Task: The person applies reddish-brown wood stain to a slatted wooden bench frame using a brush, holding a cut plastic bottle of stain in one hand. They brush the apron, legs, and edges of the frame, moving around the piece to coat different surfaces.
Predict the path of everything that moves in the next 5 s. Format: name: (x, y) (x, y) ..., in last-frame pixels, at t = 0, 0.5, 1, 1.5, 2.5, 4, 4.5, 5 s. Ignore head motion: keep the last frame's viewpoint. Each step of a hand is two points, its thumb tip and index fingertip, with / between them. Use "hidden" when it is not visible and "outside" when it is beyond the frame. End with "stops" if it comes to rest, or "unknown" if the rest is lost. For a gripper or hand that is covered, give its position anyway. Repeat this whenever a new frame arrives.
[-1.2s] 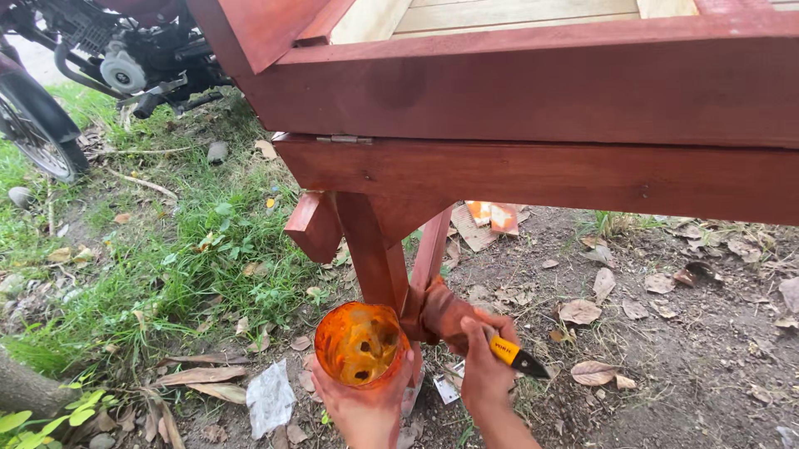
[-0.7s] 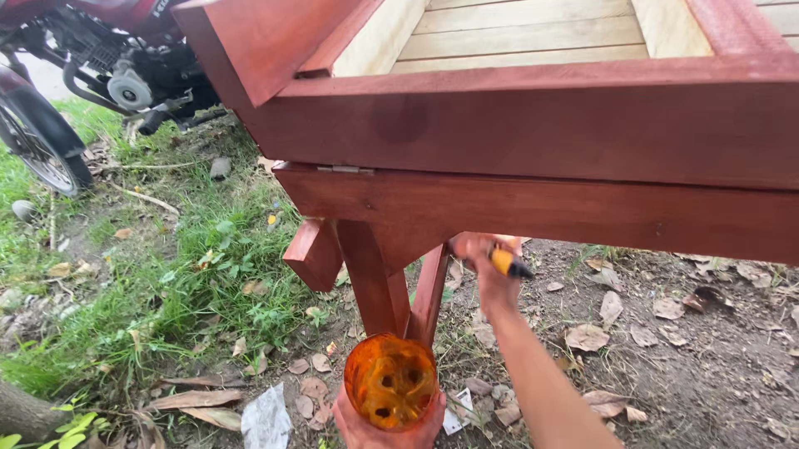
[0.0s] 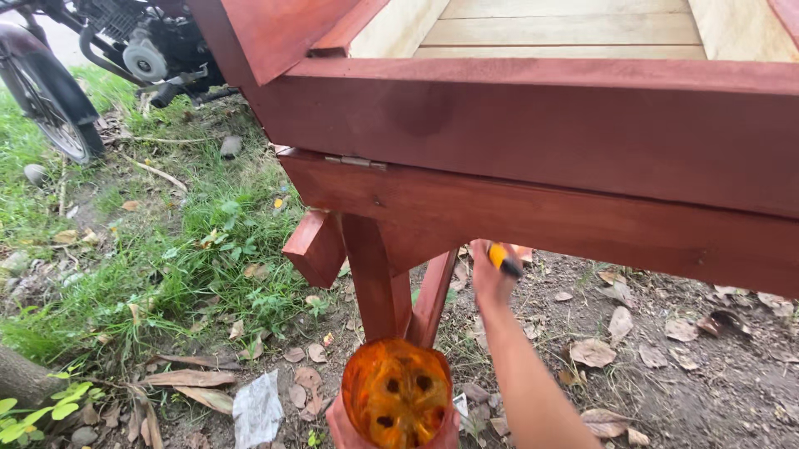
orange-stained cut plastic bottle: (397, 394) (392, 386) (352, 373) (369, 364) (347, 356) (418, 350) (468, 321) (476, 328)
paintbrush with yellow and black handle: (494, 253) (500, 251) (484, 298) (474, 231) (481, 336) (553, 287) (518, 227) hidden
left hand: (438, 393)/(352, 363) (427, 382)/(338, 357) (410, 387)/(322, 365) (421, 382)/(328, 350) (383, 369)/(289, 337) (453, 394)/(378, 322) (514, 339)/(425, 302) (519, 345)/(428, 311)
right hand: (477, 231)/(476, 233) (477, 231)/(480, 229) (465, 293)/(469, 275) (448, 226)/(460, 219) (456, 331)/(463, 309) (530, 281)/(537, 261) (479, 195)/(488, 185) (475, 181)/(483, 168)

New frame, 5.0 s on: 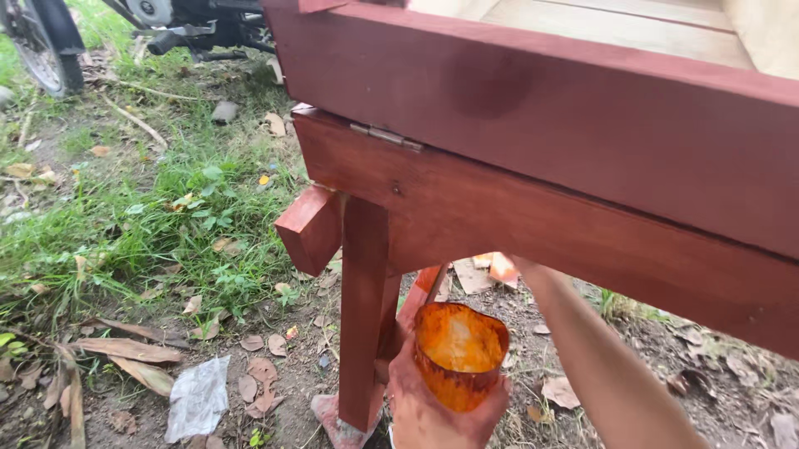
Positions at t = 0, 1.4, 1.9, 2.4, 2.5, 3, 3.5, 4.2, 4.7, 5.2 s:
orange-stained cut plastic bottle: (459, 357) (350, 428) (366, 423) (338, 426) (327, 423) (364, 413) (322, 404) (283, 428) (268, 402) (271, 397)
paintbrush with yellow and black handle: hidden (472, 351) (500, 271) (459, 402) (443, 424) (493, 263) (443, 428) (484, 297) (416, 443) (418, 447)
left hand: (501, 383)/(411, 330) (404, 434)/(309, 413) (410, 426)/(317, 396) (392, 435)/(296, 401) (380, 429)/(282, 402) (406, 420)/(305, 386) (382, 422)/(284, 387) (341, 441)/(237, 408) (334, 414)/(217, 391) (332, 413)/(221, 383)
right hand: (482, 204)/(492, 193) (450, 362)/(455, 349) (487, 255)/(490, 248) (444, 386)/(457, 364) (430, 415)/(448, 388) (482, 242)/(492, 237) (429, 408)/(447, 382) (466, 291)/(473, 276) (418, 438)/(418, 421) (412, 446)/(417, 415)

